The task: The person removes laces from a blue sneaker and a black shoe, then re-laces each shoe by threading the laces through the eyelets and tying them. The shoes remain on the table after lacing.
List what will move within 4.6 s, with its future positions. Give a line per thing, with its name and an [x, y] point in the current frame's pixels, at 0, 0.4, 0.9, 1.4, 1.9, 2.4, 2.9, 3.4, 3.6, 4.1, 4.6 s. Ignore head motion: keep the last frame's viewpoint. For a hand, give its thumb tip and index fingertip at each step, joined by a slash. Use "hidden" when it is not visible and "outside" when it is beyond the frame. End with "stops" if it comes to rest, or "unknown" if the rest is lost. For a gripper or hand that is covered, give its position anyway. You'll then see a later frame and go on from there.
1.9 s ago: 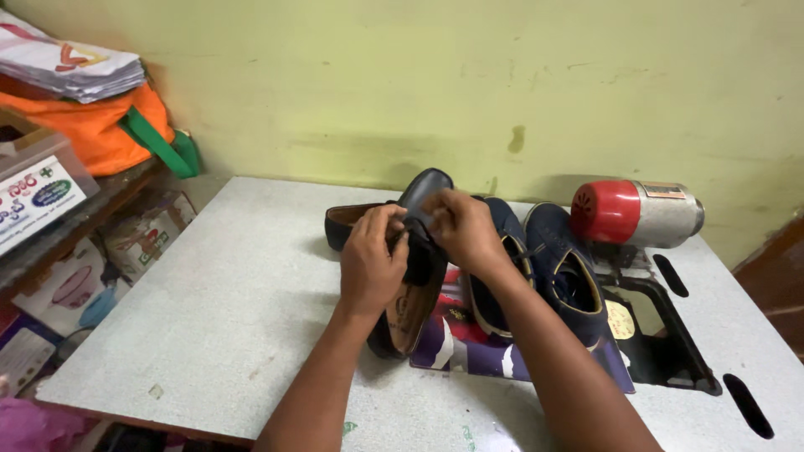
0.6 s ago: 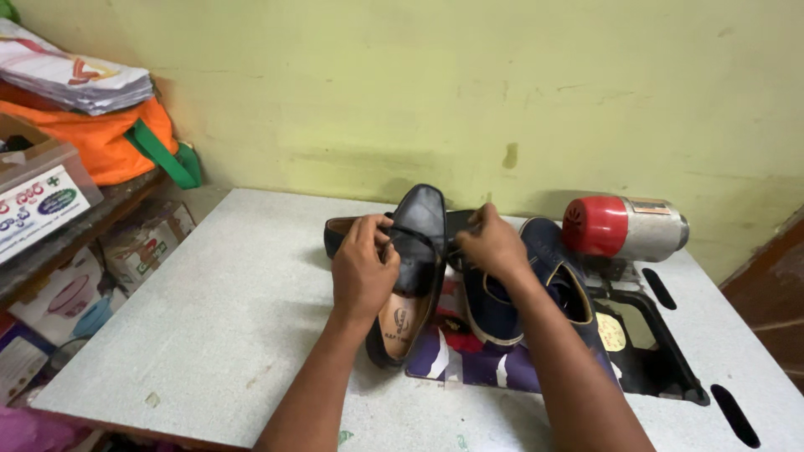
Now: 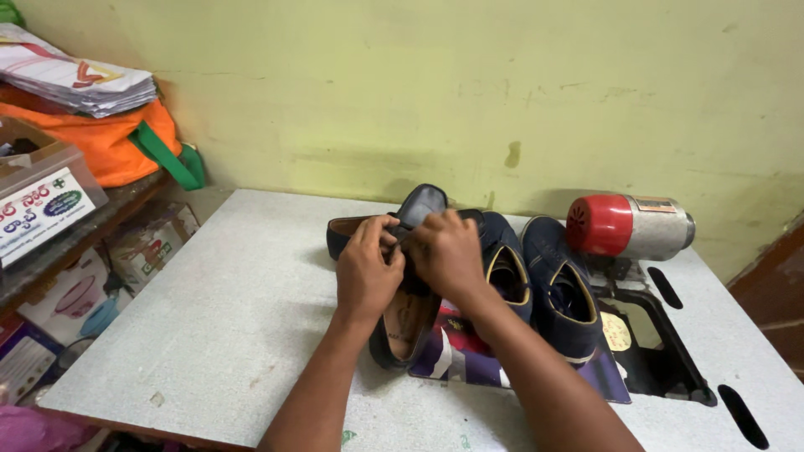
black leather shoe: [412, 276] [415, 268] [419, 274] [417, 273] [420, 274] [418, 281] [432, 323] [432, 310] [432, 310] [427, 304] [420, 304]
black leather shoe: [359, 229] [359, 229] [359, 229] [359, 229] [359, 229] [359, 229] [359, 229] [359, 229] [359, 229] [359, 229] [389, 233]
black shoelace: [410, 239] [505, 207] [429, 252] [424, 246] [460, 216] [424, 231] [434, 249] [424, 318] [430, 327] hidden hidden
left hand: [397, 250]/[394, 221] [394, 249]/[393, 221] [411, 256]/[411, 232] [433, 272]/[422, 219] [430, 249]/[426, 243] [422, 249]/[427, 243] [459, 275]/[438, 226] [426, 278]/[424, 265] [426, 287]/[426, 275] [434, 359]/[443, 359] [376, 261]/[374, 229]
right hand: [411, 244]/[416, 238] [529, 195]/[538, 200] [438, 253]/[438, 246] [427, 227]/[426, 225] [481, 178]/[476, 178] [430, 248]/[423, 215] [457, 236]/[438, 211] [449, 331]/[433, 324] [453, 348]/[429, 327] [473, 292]/[464, 284] [424, 323]/[427, 269]

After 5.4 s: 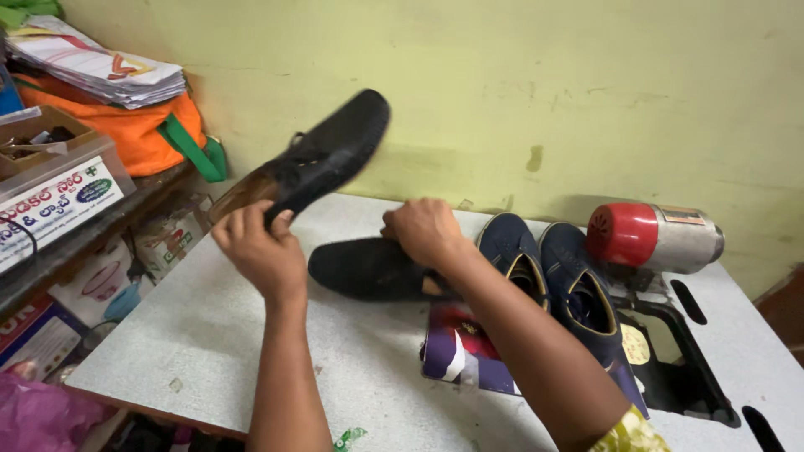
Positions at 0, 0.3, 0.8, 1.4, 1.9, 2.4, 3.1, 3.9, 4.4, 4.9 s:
black leather shoe: [383, 271] [387, 250] [374, 253] stops
black leather shoe: [301, 169] [316, 175] [442, 223] [458, 244] [464, 246] [458, 245] [468, 245] [464, 246] [450, 245] [434, 244]
black shoelace: [293, 153] [310, 163] [443, 223] [457, 239] [461, 239] [453, 234] [469, 235] [458, 235] [447, 232] [471, 224]
left hand: [285, 211]/[272, 208] [312, 211]/[298, 207] [464, 274]/[457, 263] [430, 261]/[431, 231] [452, 269]/[432, 212] [437, 270]/[437, 214] [420, 271]/[428, 211] [421, 272]/[431, 214] [423, 271]/[432, 213] [434, 269]/[431, 215]
right hand: [389, 230]/[399, 231] [402, 238]/[395, 225] [449, 240]/[480, 207] [467, 276]/[477, 213] [471, 241]/[465, 215] [461, 230]/[455, 216] [501, 208]/[505, 204] [465, 227]/[468, 225] [457, 229]/[463, 225] [500, 205]/[506, 205]

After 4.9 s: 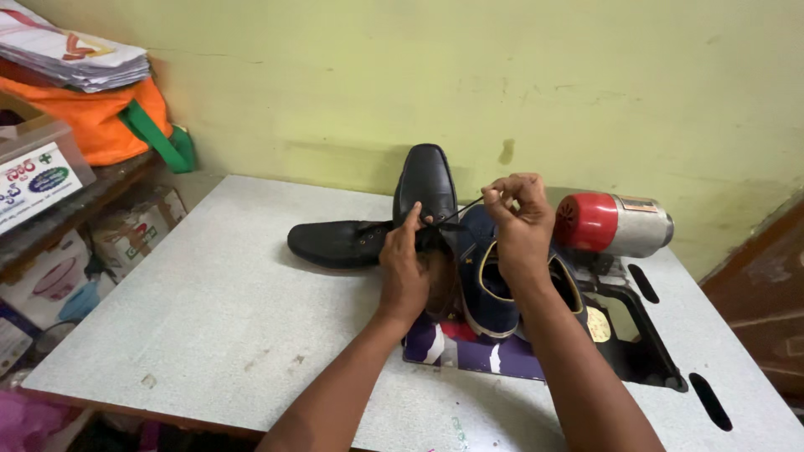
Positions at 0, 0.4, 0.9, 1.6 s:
black shoelace: [457, 212] [438, 228] [425, 233] [437, 227]
left hand: [418, 259]/[416, 205] [402, 265]/[401, 204] [401, 255]/[406, 206] [409, 244]/[402, 206]
right hand: [483, 194]/[490, 195] [515, 201]/[522, 194] [436, 240]/[439, 236] [449, 237]/[452, 231]

